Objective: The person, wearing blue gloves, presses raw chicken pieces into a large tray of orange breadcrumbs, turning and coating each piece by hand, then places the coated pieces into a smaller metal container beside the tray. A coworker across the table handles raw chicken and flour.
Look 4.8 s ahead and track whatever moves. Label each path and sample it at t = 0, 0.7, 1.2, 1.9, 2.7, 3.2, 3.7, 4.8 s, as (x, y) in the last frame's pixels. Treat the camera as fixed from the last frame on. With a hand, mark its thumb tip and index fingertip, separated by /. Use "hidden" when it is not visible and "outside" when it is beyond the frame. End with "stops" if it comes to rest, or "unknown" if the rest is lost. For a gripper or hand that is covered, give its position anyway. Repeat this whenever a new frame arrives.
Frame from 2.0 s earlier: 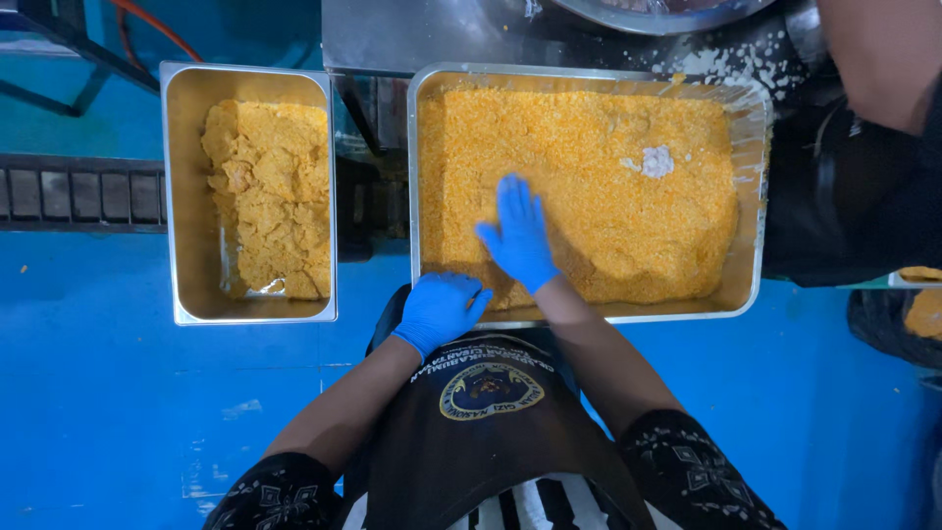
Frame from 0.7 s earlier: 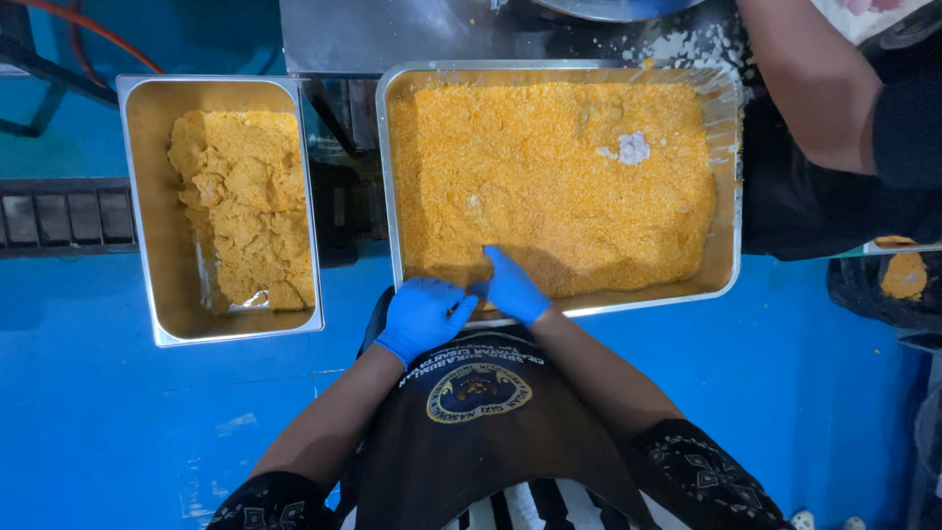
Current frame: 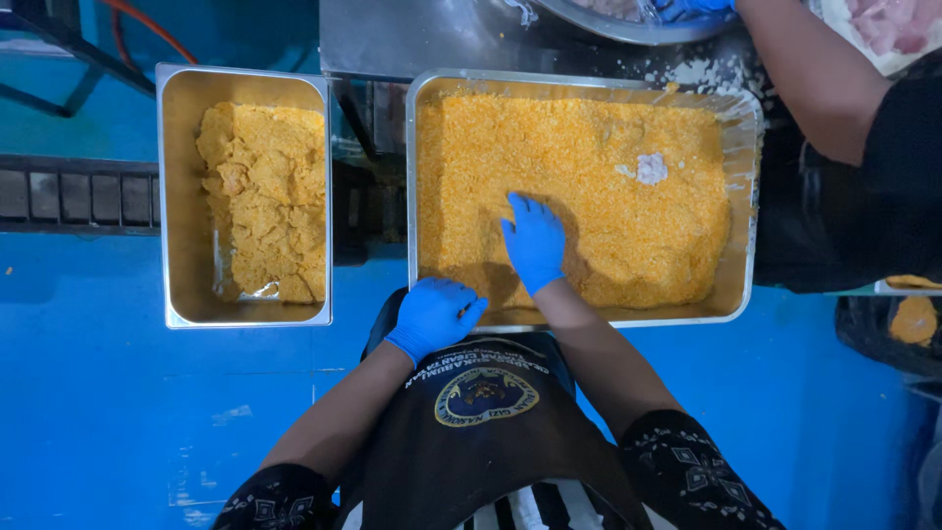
breaded chicken piece: (521, 218) (522, 202) hidden hidden (533, 200) (534, 204) (534, 209) (514, 208)
right hand: (503, 224)/(513, 196) (525, 241)/(539, 236) (495, 212)/(530, 171) (446, 260)/(444, 215) (518, 220)/(524, 201) (466, 233)/(499, 175) (512, 235)/(519, 192) (515, 196)/(521, 206)

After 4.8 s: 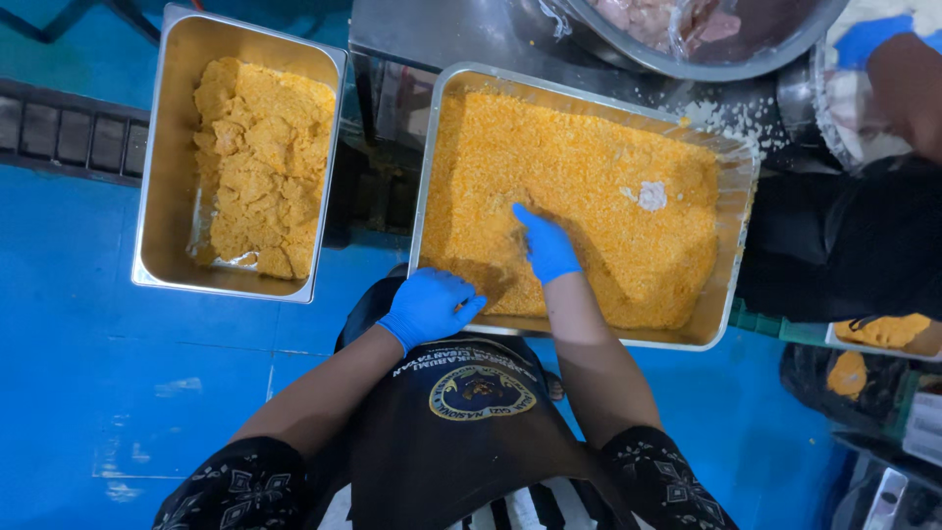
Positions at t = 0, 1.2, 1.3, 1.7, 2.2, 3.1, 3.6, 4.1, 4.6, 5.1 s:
breaded chicken piece: hidden hidden hidden hidden (603, 268) (511, 223) (507, 210) (508, 213) (510, 215) (507, 206)
left hand: (482, 304)/(461, 309) (495, 301)/(479, 305) (492, 303)/(476, 306) (459, 305)/(444, 305) (446, 297)/(438, 291) (464, 298)/(454, 295) stops
right hand: (514, 203)/(517, 213) (481, 180)/(491, 157) (502, 219)/(518, 193) (464, 288)/(499, 255) (543, 282)/(592, 250) (546, 250)/(563, 221) (526, 235)/(536, 211) (457, 228)/(495, 182) (490, 225)/(504, 188) (555, 218)/(571, 208)

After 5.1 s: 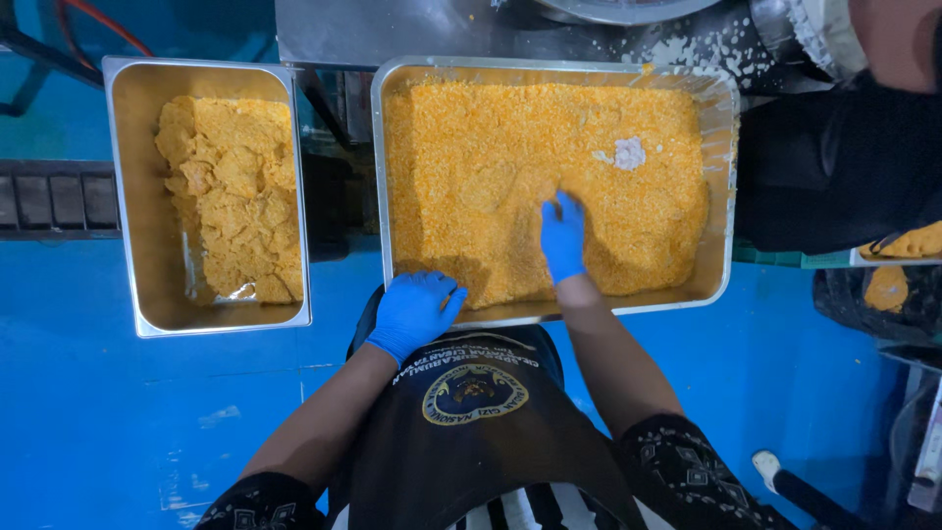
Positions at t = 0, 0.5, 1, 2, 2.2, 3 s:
breaded chicken piece: (489, 188) (509, 184) (529, 180) (484, 180) (317, 194) hidden
left hand: (464, 295)/(450, 294) (464, 295)/(450, 295) (469, 295)/(455, 294) (496, 283)/(478, 284) (491, 282)/(476, 284) (455, 296)/(443, 297)
right hand: (540, 192)/(555, 178) (468, 203)/(500, 157) (511, 166)/(538, 150) (484, 176)/(481, 152) (387, 168)/(379, 155) (455, 217)/(462, 174)

